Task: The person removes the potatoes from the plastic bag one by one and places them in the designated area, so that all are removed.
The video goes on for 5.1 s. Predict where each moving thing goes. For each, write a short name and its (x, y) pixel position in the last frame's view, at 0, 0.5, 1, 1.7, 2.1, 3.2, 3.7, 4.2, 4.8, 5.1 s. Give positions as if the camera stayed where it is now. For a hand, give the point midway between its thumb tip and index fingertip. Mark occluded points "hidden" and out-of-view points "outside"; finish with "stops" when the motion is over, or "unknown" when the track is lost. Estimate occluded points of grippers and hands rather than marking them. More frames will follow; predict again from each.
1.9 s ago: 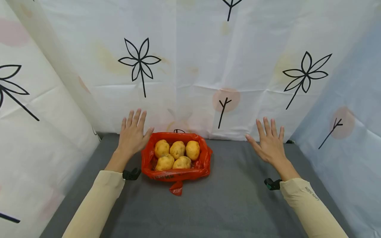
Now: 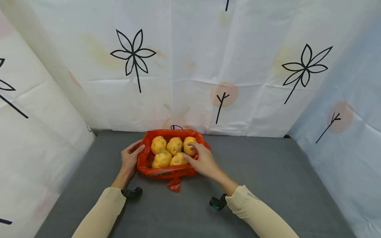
yellow potato: (179, 160) (179, 160) (178, 160) (181, 153) (187, 147) (220, 143) stops
right hand: (185, 151) (178, 157) (176, 159) (177, 152) (183, 146) (217, 140) (216, 142) (215, 142) (217, 141) (219, 140)

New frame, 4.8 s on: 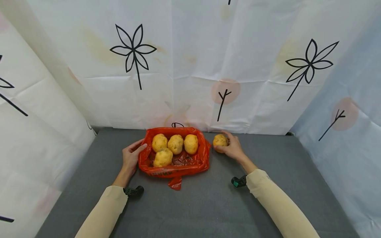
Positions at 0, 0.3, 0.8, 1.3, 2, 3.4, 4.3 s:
yellow potato: (191, 144) (191, 144) (191, 144) (191, 144) (191, 143) (190, 142) (196, 137)
right hand: (218, 139) (220, 138) (213, 135) (195, 136) (186, 138) (186, 141) (193, 136)

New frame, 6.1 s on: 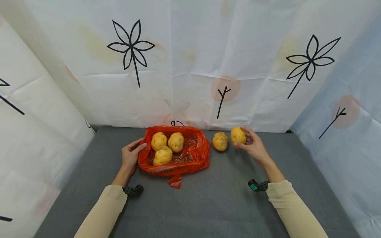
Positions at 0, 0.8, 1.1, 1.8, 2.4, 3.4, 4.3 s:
right hand: (238, 136) (235, 138) (234, 138) (234, 137) (237, 135) (219, 134) (190, 133)

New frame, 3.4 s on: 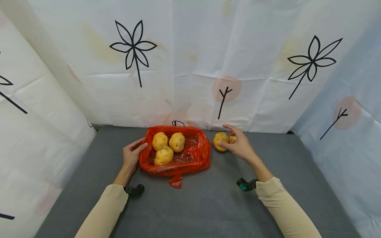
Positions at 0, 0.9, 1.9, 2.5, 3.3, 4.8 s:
yellow potato: (177, 141) (177, 141) (177, 141) (177, 142) (177, 141) (191, 140)
right hand: (220, 135) (191, 133) (177, 136) (174, 138) (173, 139) (188, 138)

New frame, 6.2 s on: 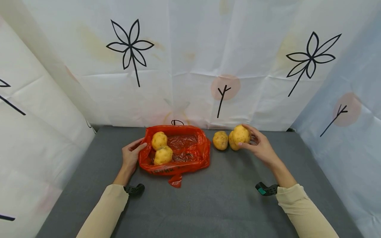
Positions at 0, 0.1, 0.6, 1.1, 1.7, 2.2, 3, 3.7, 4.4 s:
yellow potato: (241, 136) (244, 136) (252, 138) stops
right hand: (240, 134) (243, 133) (251, 134) (251, 137) (250, 138) (250, 138) (252, 135) (246, 130) (221, 132)

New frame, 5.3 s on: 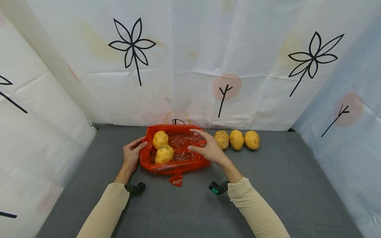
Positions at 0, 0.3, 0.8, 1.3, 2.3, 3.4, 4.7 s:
yellow potato: (164, 155) (164, 155) (164, 155) (162, 157) (168, 147) (197, 137) (231, 130)
right hand: (188, 139) (179, 143) (164, 149) (159, 154) (164, 145) (196, 134) (233, 126)

